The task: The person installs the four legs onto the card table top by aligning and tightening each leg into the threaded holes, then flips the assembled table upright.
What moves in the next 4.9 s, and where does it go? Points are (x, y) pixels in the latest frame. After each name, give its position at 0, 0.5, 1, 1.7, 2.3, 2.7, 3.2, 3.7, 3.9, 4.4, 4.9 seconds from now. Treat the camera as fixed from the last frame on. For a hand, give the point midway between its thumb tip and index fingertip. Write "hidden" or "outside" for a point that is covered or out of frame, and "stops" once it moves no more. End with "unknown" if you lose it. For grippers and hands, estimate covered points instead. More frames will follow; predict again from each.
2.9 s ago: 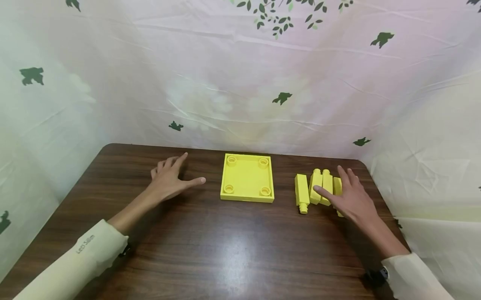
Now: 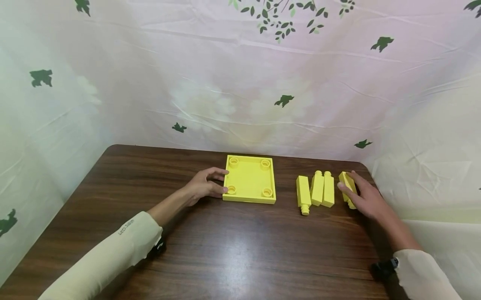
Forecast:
yellow square table leg: (348, 188) (349, 189) (352, 189) (353, 186) (348, 175) (341, 167) (322, 163) (305, 162) (300, 161) (287, 157) (277, 153)
right hand: (351, 179) (353, 176) (350, 175) (348, 170) (351, 158) (345, 147) (327, 144) (308, 145) (303, 144) (290, 142) (280, 137)

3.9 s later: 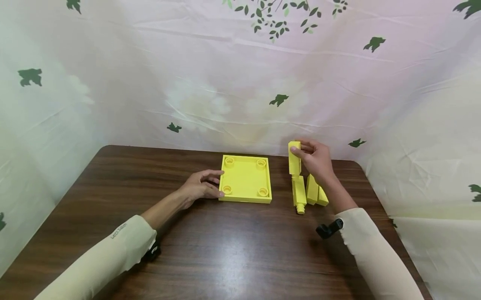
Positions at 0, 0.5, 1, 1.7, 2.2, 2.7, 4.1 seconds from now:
yellow square table leg: (295, 160) (282, 157) (272, 153) (256, 149) (242, 146) (233, 145) (230, 149)
right hand: (298, 143) (285, 141) (275, 137) (260, 134) (246, 132) (237, 132) (227, 137)

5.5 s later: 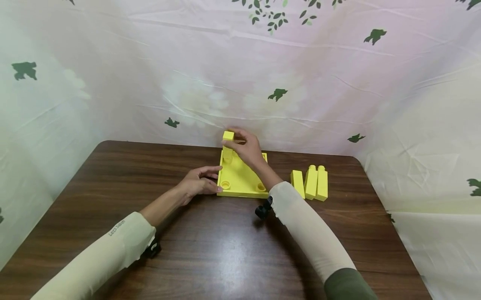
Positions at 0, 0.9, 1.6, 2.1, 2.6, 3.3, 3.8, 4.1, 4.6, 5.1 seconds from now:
right hand: (227, 134) (225, 133) (227, 135) (226, 135) (229, 136) (230, 137) (239, 143) (248, 148) (266, 153) (284, 159)

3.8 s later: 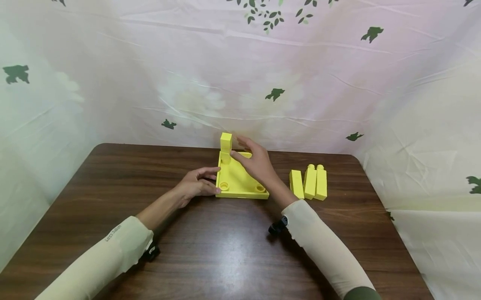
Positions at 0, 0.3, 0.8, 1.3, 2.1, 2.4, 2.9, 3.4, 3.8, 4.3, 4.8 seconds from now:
yellow square table leg: (321, 182) (321, 182) (321, 182) (321, 182) (321, 182) (321, 183) (327, 182) (333, 175) (332, 172) (332, 169) (329, 166)
right hand: (236, 144) (246, 149) (264, 153) (283, 159) (315, 174) (322, 179) (335, 179) (342, 175) (343, 171) (344, 170) (337, 162)

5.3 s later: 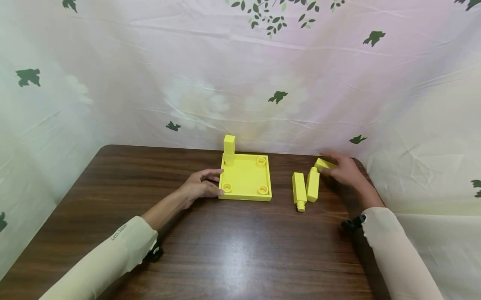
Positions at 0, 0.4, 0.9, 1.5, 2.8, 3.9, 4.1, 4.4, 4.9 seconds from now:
yellow square table leg: (328, 166) (323, 164) (325, 159) (330, 156) (295, 149) (267, 145) (265, 146) stops
right hand: (326, 162) (321, 161) (323, 155) (333, 140) (301, 135) (275, 131) (272, 132) (269, 134) (265, 136)

